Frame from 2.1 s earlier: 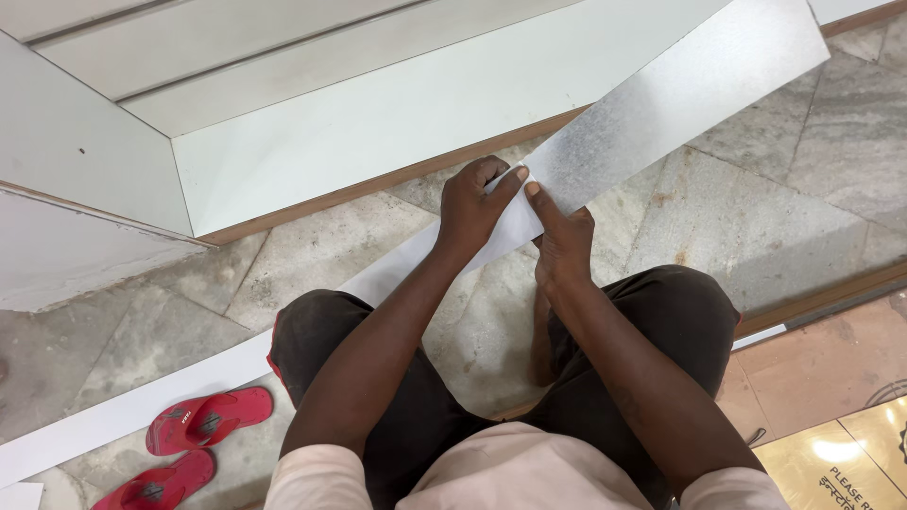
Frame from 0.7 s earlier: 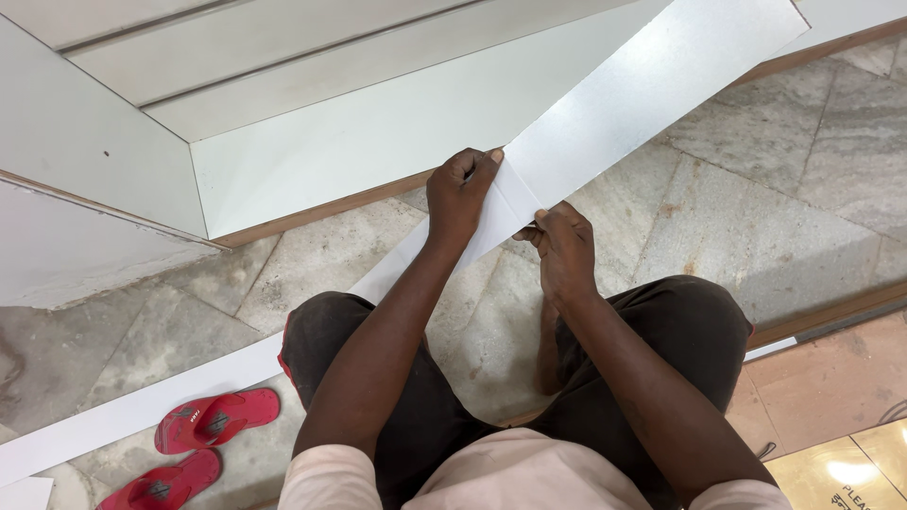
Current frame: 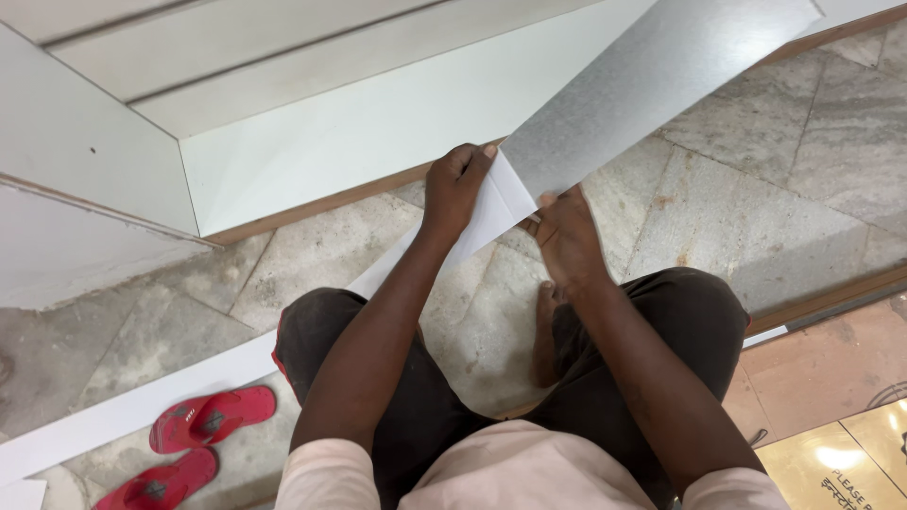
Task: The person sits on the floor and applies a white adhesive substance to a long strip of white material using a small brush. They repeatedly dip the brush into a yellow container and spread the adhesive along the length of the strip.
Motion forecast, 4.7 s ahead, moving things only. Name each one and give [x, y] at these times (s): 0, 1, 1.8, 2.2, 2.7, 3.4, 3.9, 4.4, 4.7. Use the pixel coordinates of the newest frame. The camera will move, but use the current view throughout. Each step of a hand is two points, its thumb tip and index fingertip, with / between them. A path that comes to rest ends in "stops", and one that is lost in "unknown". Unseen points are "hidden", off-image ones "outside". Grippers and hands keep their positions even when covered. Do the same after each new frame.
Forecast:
long white laminate strip: [500, 203] [526, 197] [514, 206] [502, 214] [511, 210] [506, 214] stops
left hand: [491, 147]/[488, 177] [533, 251]/[508, 166] [492, 267]/[479, 188] [471, 287]/[460, 207] [470, 225]/[452, 233] [485, 209]/[464, 212] [489, 213]/[471, 216] [485, 208]/[465, 210] [479, 207]/[462, 205]
right hand: [544, 194]/[540, 166] [671, 164]/[615, 109] [676, 160]/[621, 111] [679, 160]/[627, 111] [685, 157]/[630, 105] [684, 155]/[636, 103] [683, 156]/[637, 105] [661, 149]/[621, 135] [634, 159]/[606, 158]

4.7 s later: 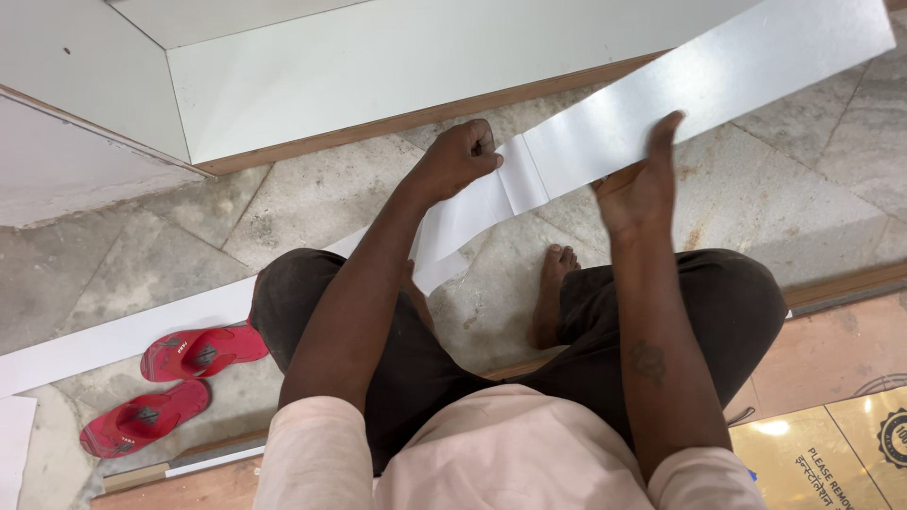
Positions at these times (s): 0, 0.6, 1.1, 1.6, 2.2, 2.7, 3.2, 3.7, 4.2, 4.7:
long white laminate strip: [523, 171] [515, 174] [503, 186] [506, 181] [515, 184] [518, 192] [517, 188] [516, 174] [518, 175] [522, 194]
left hand: [499, 163]/[481, 160] [504, 159]/[487, 153] [526, 172]/[516, 139] [532, 161]/[510, 146] [535, 153]/[516, 162] [540, 156]/[525, 166] [534, 145]/[524, 158] [533, 144]/[517, 144] [533, 141]/[519, 141] [535, 148]/[527, 158]
right hand: [676, 118]/[641, 116] [534, 183]/[528, 189] [531, 182]/[526, 188] [529, 181]/[523, 184] [540, 173]/[539, 169] [549, 169]/[553, 168] [545, 174]/[544, 174] [546, 177]/[536, 177] [549, 176]/[539, 176] [548, 171]/[552, 162]

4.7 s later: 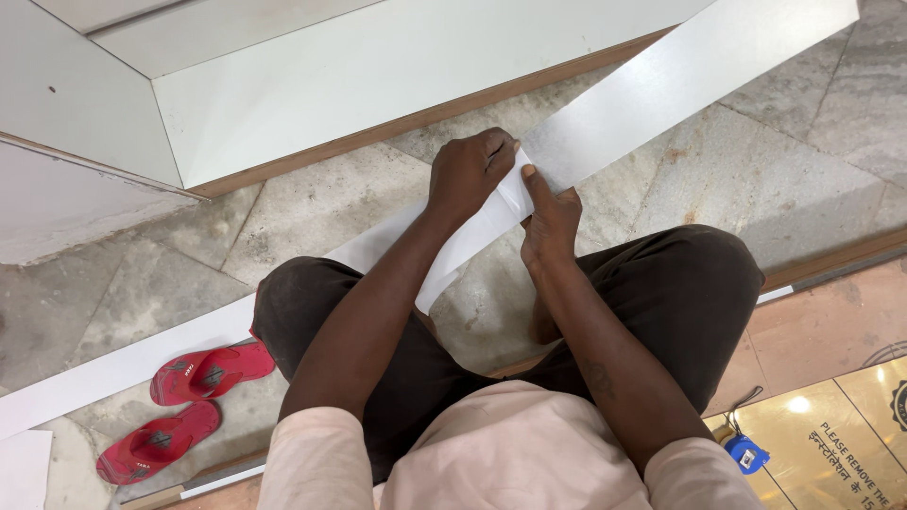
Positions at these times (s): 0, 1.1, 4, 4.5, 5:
long white laminate strip: [506, 194] [498, 176] [485, 90] [471, 93] [483, 100]
yellow adhesive container: hidden hidden outside [702, 110] [623, 106]
flat white and brown spreader stick: hidden hidden outside [701, 157] [640, 155]
left hand: [514, 148]/[508, 158] [497, 127]/[491, 132] [489, 132]/[475, 42] [480, 144]/[453, 31] [482, 150]/[461, 47]
right hand: [530, 169]/[534, 161] [516, 187]/[508, 178] outside [681, 172]/[680, 171] [618, 188]/[619, 196]

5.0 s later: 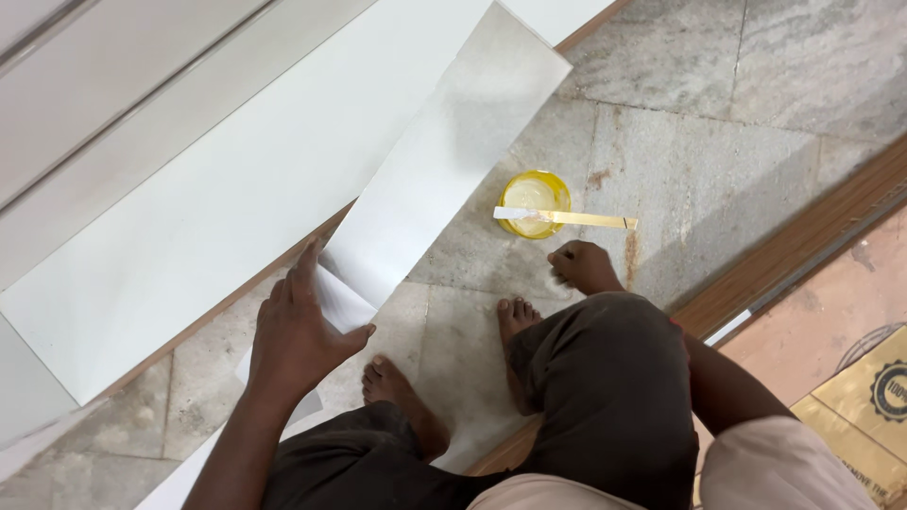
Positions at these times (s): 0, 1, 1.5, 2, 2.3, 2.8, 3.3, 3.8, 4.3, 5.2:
long white laminate strip: [354, 283] [340, 282] [378, 304] [385, 298] [408, 281] [424, 272] [420, 267] [423, 255] [420, 258] [391, 268]
flat white and brown spreader stick: [565, 218] [600, 225] [553, 208] [584, 247] [587, 245] [565, 228] [602, 214] [627, 190] [570, 229] [659, 121]
left hand: [371, 335]/[309, 239] [368, 319]/[297, 222] [384, 361]/[340, 257] [389, 346]/[349, 253] [413, 324]/[383, 239] [416, 311]/[397, 234] [416, 316]/[392, 232] [421, 308]/[393, 227] [421, 308]/[388, 224] [386, 331]/[353, 225]
right hand: [553, 260]/[558, 265] [579, 224]/[581, 219] [523, 214]/[523, 213] [577, 249]/[581, 245] [587, 251]/[591, 248] [558, 239]/[555, 231] [585, 225]/[585, 218] [629, 204]/[633, 197] [570, 236]/[572, 233] [656, 124]/[635, 133]

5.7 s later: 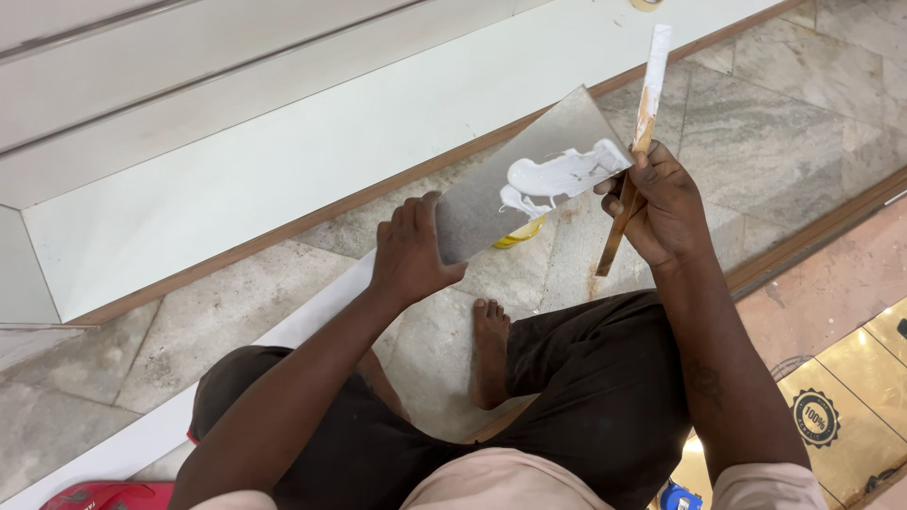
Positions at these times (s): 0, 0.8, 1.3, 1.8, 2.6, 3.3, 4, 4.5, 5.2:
long white laminate strip: [453, 229] [476, 217] [489, 211] [491, 211] [494, 212] [492, 212] [493, 215] [491, 216] [484, 213]
flat white and brown spreader stick: [636, 152] [673, 195] [692, 160] [730, 133] [709, 107] [735, 121] [733, 100] [754, 129] [769, 116]
left hand: [460, 270]/[435, 189] [471, 263]/[452, 167] [478, 264]/[464, 170] [482, 265]/[467, 172] [487, 269]/[470, 177] [485, 265]/[469, 175] [486, 266]/[471, 176] [484, 265]/[468, 175] [478, 263]/[457, 175]
right hand: [639, 153]/[628, 155] [660, 191]/[677, 183] [672, 157]/[683, 150] [712, 127]/[725, 125] [685, 103]/[695, 95] [716, 116]/[727, 111] [708, 90]/[722, 85] [736, 120]/[747, 117] [747, 126]/[766, 100]

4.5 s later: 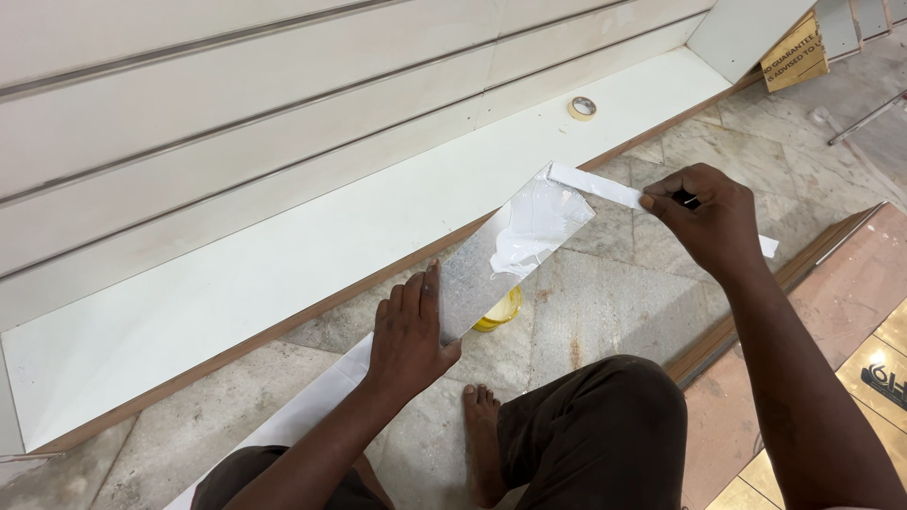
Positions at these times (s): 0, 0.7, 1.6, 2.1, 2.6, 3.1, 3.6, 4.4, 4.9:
flat white and brown spreader stick: [662, 207] [669, 197] [653, 237] [664, 245] [661, 221] [666, 170] [674, 222] [590, 268] [611, 264]
right hand: [646, 201]/[654, 198] [655, 205]/[665, 184] [629, 239]/[647, 222] [638, 249]/[650, 228] [644, 233]/[648, 212] [647, 188]/[640, 173] [662, 229]/[677, 209] [574, 278]/[583, 262] [587, 266]/[599, 252]

